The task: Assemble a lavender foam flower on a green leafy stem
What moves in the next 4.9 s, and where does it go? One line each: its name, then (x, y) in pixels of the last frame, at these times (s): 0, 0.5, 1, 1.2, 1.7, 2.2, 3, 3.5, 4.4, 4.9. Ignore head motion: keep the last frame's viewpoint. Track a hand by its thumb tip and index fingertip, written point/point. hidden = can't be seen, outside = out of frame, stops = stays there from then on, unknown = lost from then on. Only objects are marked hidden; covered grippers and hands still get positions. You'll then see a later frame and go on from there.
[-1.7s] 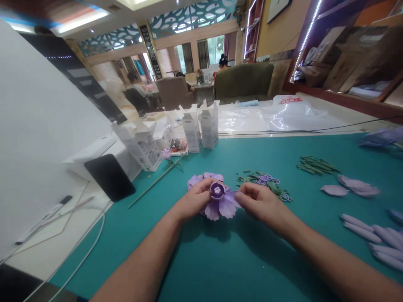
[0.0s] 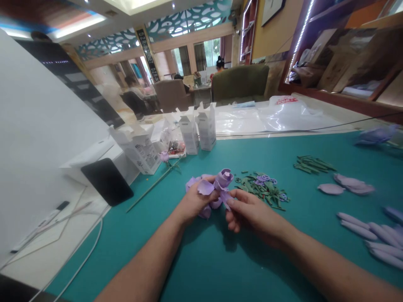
lavender foam flower head: (221, 182) (212, 174) (203, 168) (204, 168) (207, 171) (209, 173) (212, 176) (214, 177) (217, 180) (219, 182)
lavender foam petal: (226, 199) (222, 191) (217, 201) (218, 202) (227, 209) (227, 201) (227, 193) stops
left hand: (224, 191)/(227, 183) (210, 182)/(214, 174) (202, 175)/(205, 173) (203, 176)/(205, 174) (207, 179)/(211, 180) (209, 181)/(213, 178) (211, 183)/(215, 181) (213, 184)/(215, 183) (215, 187)/(217, 182) (218, 189)/(220, 185)
right hand: (221, 197)/(226, 204) (230, 194)/(225, 198) (224, 213)/(215, 210) (225, 211)/(220, 212) (233, 204)/(226, 201) (230, 198)/(233, 201) (230, 190)/(236, 203) (231, 188)/(238, 202) stops

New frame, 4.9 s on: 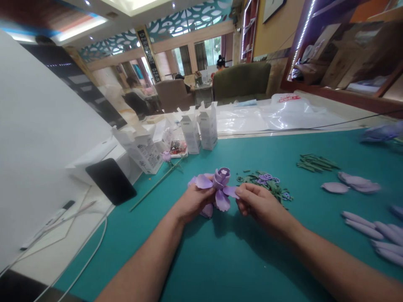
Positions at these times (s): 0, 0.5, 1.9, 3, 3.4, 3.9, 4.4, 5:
lavender foam flower head: (221, 180) (222, 181) (210, 171) (214, 178) (217, 181) (220, 184) stops
lavender foam petal: (231, 192) (231, 192) (223, 179) (226, 187) (229, 192) (232, 195) stops
lavender foam petal: hidden hidden (222, 206) (232, 201) (239, 188) (235, 186) stops
left hand: (219, 187)/(222, 184) (221, 187)/(224, 184) (210, 180)/(211, 180) (213, 184)/(215, 180) (215, 187)/(216, 181) (219, 190)/(220, 183) stops
right hand: (232, 187)/(242, 203) (233, 187)/(244, 203) (226, 211)/(228, 215) (234, 195)/(237, 200) (239, 187)/(238, 189) (236, 184)/(244, 192) (237, 183)/(235, 186) (236, 183)/(236, 187)

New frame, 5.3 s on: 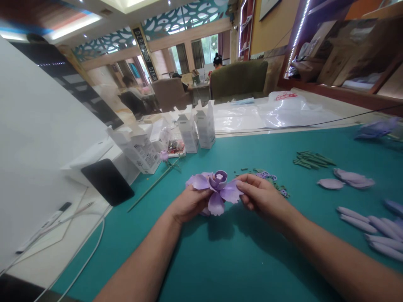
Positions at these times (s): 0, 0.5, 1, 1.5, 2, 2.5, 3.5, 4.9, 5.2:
lavender foam petal: (230, 195) (231, 195) (231, 196) (223, 195) (221, 190) (221, 189) (218, 195) stops
lavender foam petal: (234, 185) (234, 186) (233, 187) (231, 194) (231, 194) (231, 194) (227, 198) stops
left hand: (218, 189)/(219, 184) (218, 190)/(219, 185) (219, 190)/(219, 187) (216, 183)/(218, 181) (223, 191)/(213, 176) (221, 190)/(212, 177) (153, 168)/(145, 159) (114, 175)/(76, 173) (115, 175)/(77, 173)
right hand: (233, 182)/(234, 186) (233, 183)/(234, 188) (231, 184)/(235, 190) (224, 191)/(227, 198) (224, 188)/(227, 197) (223, 190)/(224, 195) (220, 198)/(223, 197) stops

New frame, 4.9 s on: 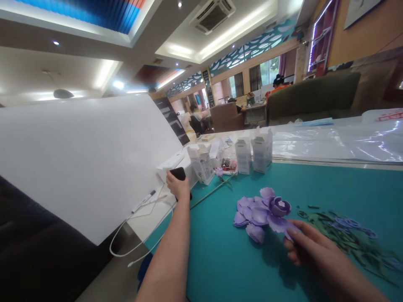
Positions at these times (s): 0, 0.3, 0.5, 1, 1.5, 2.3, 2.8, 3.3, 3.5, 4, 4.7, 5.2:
lavender foam flower head: (278, 208) (279, 208) (278, 208) (280, 207) (284, 205) (283, 206) (277, 208) (270, 210) (269, 211) (246, 191) (263, 204) (262, 205)
lavender foam petal: (276, 223) (277, 223) (276, 224) (279, 222) (282, 219) (283, 221) (276, 223) (271, 223) (270, 223) (246, 196) (262, 212) (262, 213)
lavender foam petal: (290, 230) (291, 230) (289, 230) (292, 229) (295, 226) (295, 226) (290, 227) (286, 225) (284, 224) (258, 192) (277, 211) (278, 214)
left hand: (185, 177)/(168, 170) (185, 177)/(168, 170) (186, 176)/(166, 171) (231, 182)/(232, 177) (251, 198)/(249, 196) (246, 198)/(246, 205) (264, 194)/(267, 204) (275, 205)/(272, 203) (275, 205)/(271, 202) (239, 178)/(244, 185) (255, 190)/(262, 199) (258, 194)/(260, 196)
right hand: (283, 224)/(282, 224) (282, 224)/(282, 224) (283, 225)/(282, 226) (285, 221)/(284, 222) (287, 219)/(288, 221) (285, 221)/(286, 222) (283, 219)/(282, 224) (278, 220)/(282, 223) (282, 217)/(281, 222) (289, 228)/(274, 215) (283, 224)/(285, 232) (288, 223)/(283, 229)

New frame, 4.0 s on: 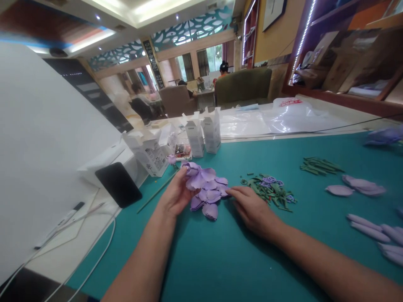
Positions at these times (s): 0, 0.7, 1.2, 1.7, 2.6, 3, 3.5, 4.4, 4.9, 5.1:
lavender foam flower head: (198, 177) (213, 186) (213, 187) (212, 188) (220, 191) (222, 191) (223, 192) (223, 189) (206, 178) (206, 179)
lavender foam petal: (198, 182) (213, 194) (213, 195) (213, 197) (222, 203) (224, 204) (225, 205) (224, 201) hidden hidden
lavender foam petal: (208, 175) (225, 189) (226, 192) (226, 194) (233, 200) (233, 200) (234, 201) (233, 196) hidden hidden
lavender foam petal: (223, 190) hidden hidden (240, 186) (238, 194) (238, 193) (238, 194) (238, 190) (231, 198) (229, 197)
left hand: (189, 165)/(196, 171) (205, 174)/(213, 181) (208, 177)/(210, 179) (214, 182)/(211, 178) (226, 190)/(221, 179) (228, 193)/(218, 173) (230, 196)/(219, 173) (227, 192)/(217, 171) (206, 175)/(203, 164) (206, 175)/(205, 165)
right hand: (236, 200)/(224, 193) (231, 198)/(233, 203) (234, 196)/(231, 202) (241, 187)/(241, 181) (240, 189)/(247, 196) (240, 189)/(247, 196) (241, 190)/(247, 197) (241, 185)/(245, 196) (239, 197)/(230, 197) (238, 201)/(228, 201)

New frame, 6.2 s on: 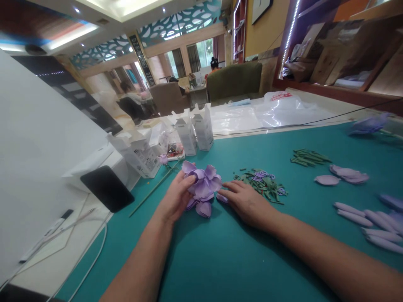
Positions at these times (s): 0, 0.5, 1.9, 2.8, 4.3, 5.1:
lavender foam flower head: (200, 180) (201, 181) (209, 190) (214, 201) (215, 203) (213, 184)
lavender foam petal: (222, 198) (225, 205) (228, 192) (231, 191) (228, 194) (228, 185)
left hand: (197, 176)/(197, 165) (199, 177)/(198, 167) (205, 186)/(211, 175) (213, 200)/(219, 178) (216, 204)/(220, 181) (209, 179)/(211, 178)
right hand: (229, 197)/(219, 193) (227, 201)/(221, 200) (228, 190)/(232, 192) (231, 188)/(240, 192) (227, 192)/(238, 194) (227, 186)/(234, 188)

